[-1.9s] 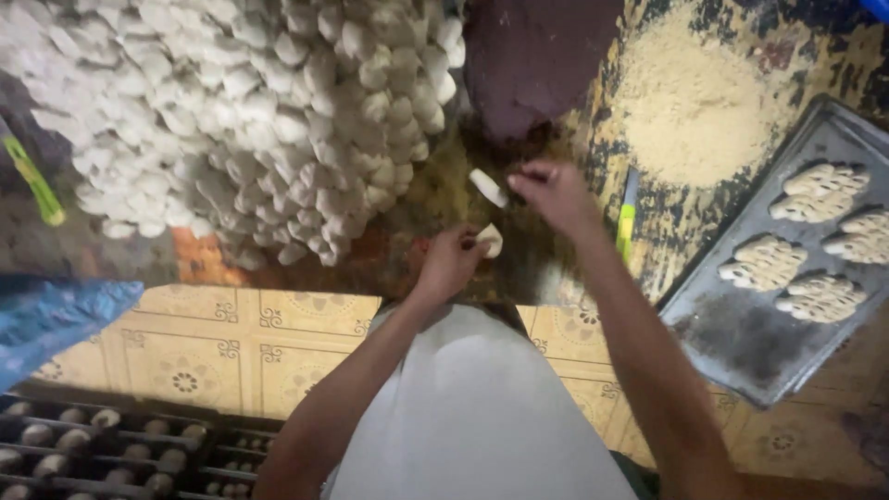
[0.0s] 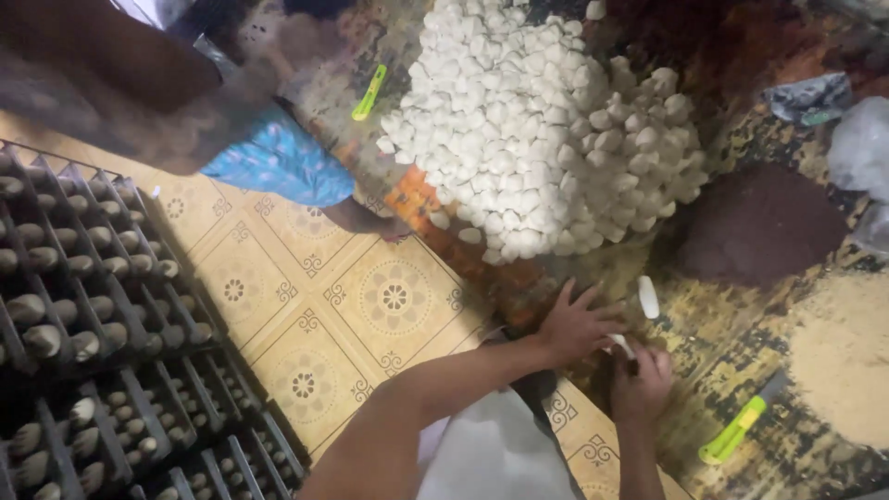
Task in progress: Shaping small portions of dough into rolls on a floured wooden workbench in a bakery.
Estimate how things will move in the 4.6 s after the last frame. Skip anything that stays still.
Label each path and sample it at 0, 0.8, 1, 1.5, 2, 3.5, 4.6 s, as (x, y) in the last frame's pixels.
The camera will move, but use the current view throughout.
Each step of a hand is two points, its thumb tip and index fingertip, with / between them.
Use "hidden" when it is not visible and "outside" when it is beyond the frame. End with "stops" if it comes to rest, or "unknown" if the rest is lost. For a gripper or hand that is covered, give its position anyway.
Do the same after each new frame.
white dough roll: (621, 346) (612, 348) (612, 352) (623, 337) (670, 297) (659, 310) (659, 310)
left hand: (606, 348)/(623, 329) (609, 356)/(617, 341) (608, 352)/(617, 341) (590, 344)/(608, 317) (606, 194)/(619, 183) (613, 346)/(603, 350) (599, 352)/(614, 337)
right hand: (620, 355)/(624, 341) (615, 364)/(620, 350) (619, 366)/(627, 347) (629, 344)/(631, 351) (689, 304)/(700, 299) (605, 358)/(596, 373) (609, 358)/(618, 354)

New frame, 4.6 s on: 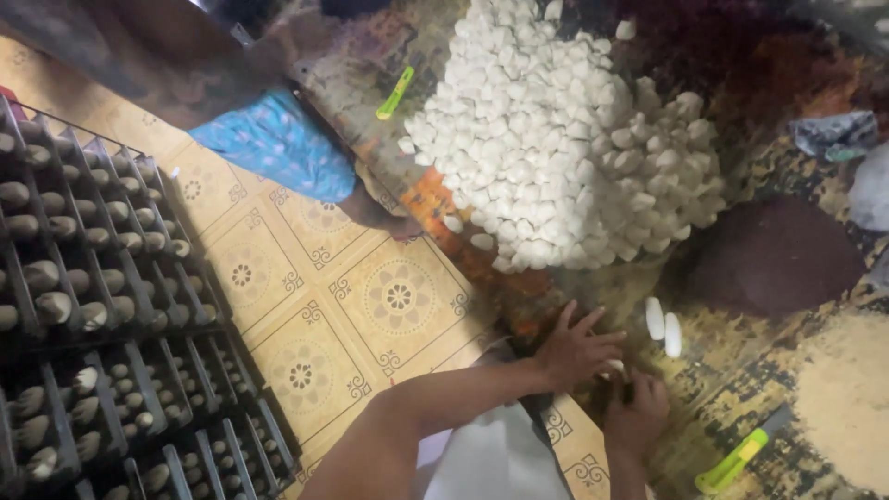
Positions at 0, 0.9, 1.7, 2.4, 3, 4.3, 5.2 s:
white dough roll: (614, 368) (613, 374) (597, 371) (639, 330) stops
white dough roll: hidden hidden hidden hidden (581, 337) (596, 361) (597, 370)
left hand: (606, 368)/(623, 354) (598, 378)/(617, 367) (589, 372)/(606, 349) (646, 199)/(655, 199) (581, 351)/(580, 342) (595, 369)/(607, 352) (589, 374)/(602, 357)
right hand: (616, 374)/(625, 372) (616, 391)/(622, 377) (606, 381)/(612, 376) (730, 341)/(731, 346) (755, 311)/(763, 325) (603, 377)/(608, 360) (603, 375)/(610, 361)

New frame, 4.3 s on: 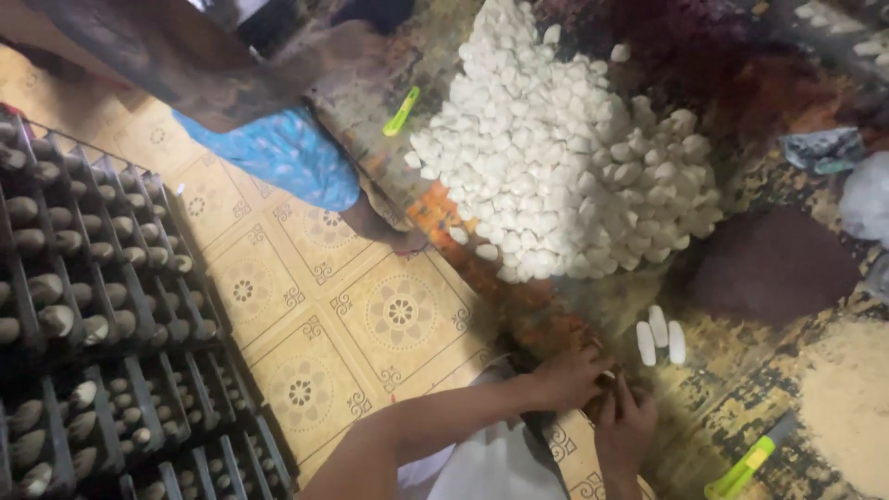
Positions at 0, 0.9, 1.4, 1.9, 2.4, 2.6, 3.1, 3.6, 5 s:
white dough roll: (607, 376) (607, 386) (601, 395) (610, 392) (595, 391) (589, 390) (662, 359) stops
left hand: (605, 385)/(617, 368) (601, 389)/(612, 372) (592, 393)/(610, 381) (603, 395)/(616, 382) (604, 389)/(609, 380) (602, 391)/(621, 368) (619, 302)/(630, 293) (601, 205)/(615, 183) (620, 398)/(604, 397)
right hand: (614, 392)/(619, 375) (613, 390)/(620, 376) (607, 409)/(611, 389) (614, 402)/(616, 389) (603, 394)/(614, 382) (602, 398)/(606, 391) (677, 372)/(689, 375) (761, 306)/(779, 299) (680, 422)/(677, 419)

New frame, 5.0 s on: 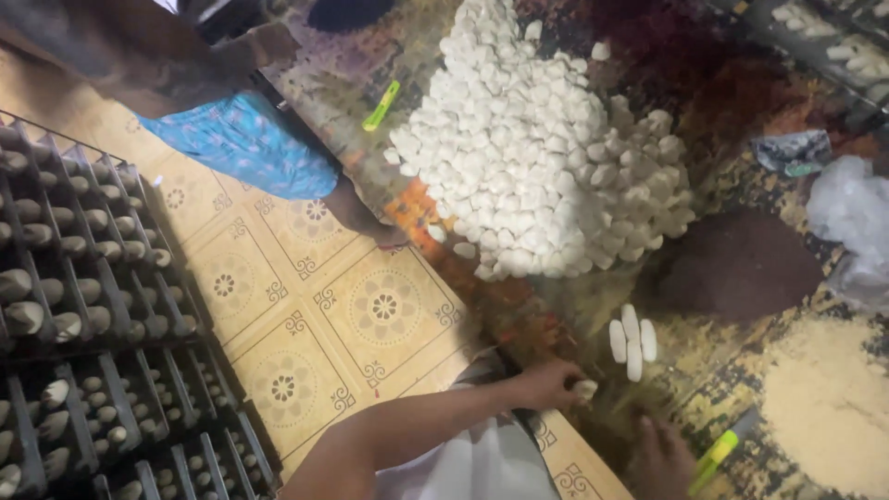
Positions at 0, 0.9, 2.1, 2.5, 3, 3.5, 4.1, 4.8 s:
white dough roll: (585, 390) (590, 381) (578, 390) (584, 384) (578, 392) (610, 347) (602, 354) (602, 354)
left hand: (590, 397)/(575, 395) (578, 389)/(595, 376) (575, 393)/(586, 383) (579, 391)/(592, 376) (579, 392)/(587, 379) (569, 373)/(583, 356) (568, 221)/(579, 198) (570, 236)/(566, 246)
right hand: (647, 420)/(645, 417) (592, 396)/(598, 385) (586, 403)/(590, 382) (590, 400)/(592, 396) (579, 403)/(593, 391) (606, 356)/(618, 354) (705, 332)/(714, 328) (698, 335)/(702, 337)

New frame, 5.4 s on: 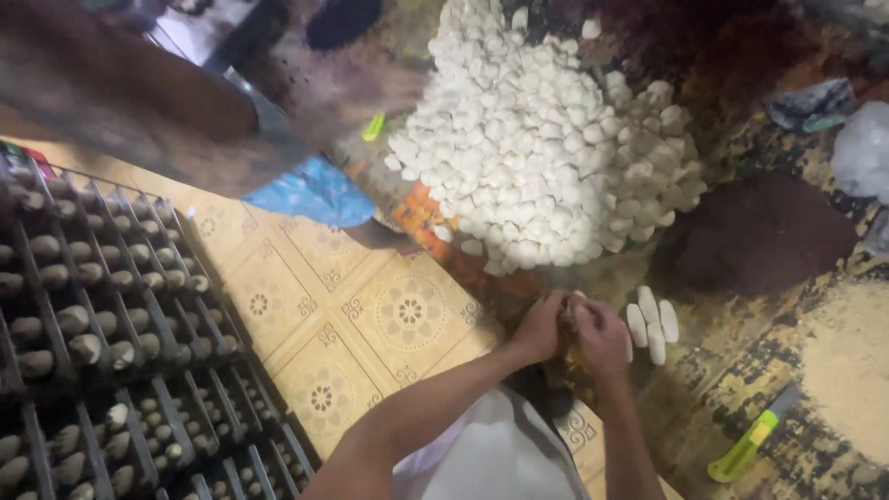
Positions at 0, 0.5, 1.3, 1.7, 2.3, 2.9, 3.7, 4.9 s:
white dough roll: (574, 308) (571, 355) (603, 365) (595, 368) (589, 378) (594, 377) hidden (641, 361)
green-handled knife: (750, 440) (750, 440) (750, 440) (750, 440) (750, 440) (750, 440) (750, 440) (759, 418)
left hand: (566, 329)/(564, 305) (572, 362)/(572, 344) (596, 368)/(599, 369) (582, 365)/(598, 356) (586, 376)/(596, 361) (591, 379)/(604, 367) (589, 376)/(596, 367) (662, 343)/(679, 320)
right hand: (579, 310)/(580, 303) (614, 343)/(614, 335) (614, 392)/(619, 366) (596, 368)/(608, 365) (596, 388)/(603, 378) (603, 391)/(606, 372) (591, 378)/(597, 369) (745, 424)/(749, 444)

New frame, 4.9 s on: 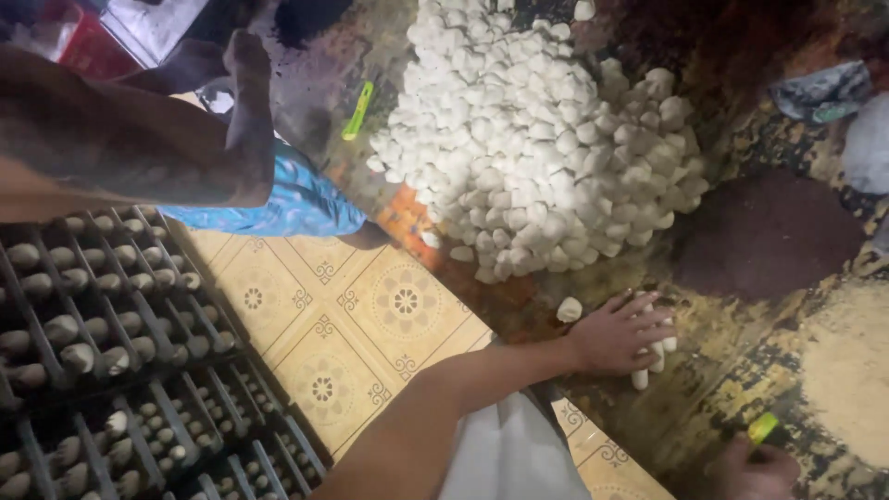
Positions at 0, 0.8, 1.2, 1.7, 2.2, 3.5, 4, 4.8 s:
green-handled knife: (760, 431) (663, 398) (664, 382) (646, 401) (628, 420) (602, 414) (598, 411) (593, 407)
left hand: (660, 359)/(678, 334) (645, 351)/(669, 336) (657, 355)/(684, 328) (652, 359)/(677, 342) (653, 348)/(675, 330) (630, 342)/(650, 319) (630, 329)/(651, 311) (628, 329)/(647, 310)
right hand: (745, 437)/(749, 457) (656, 412)/(657, 421) (649, 385)/(681, 358) (626, 390)/(653, 360) (630, 385)/(653, 351) (610, 373)/(634, 339) (617, 356)/(644, 320) (604, 363)/(632, 332)

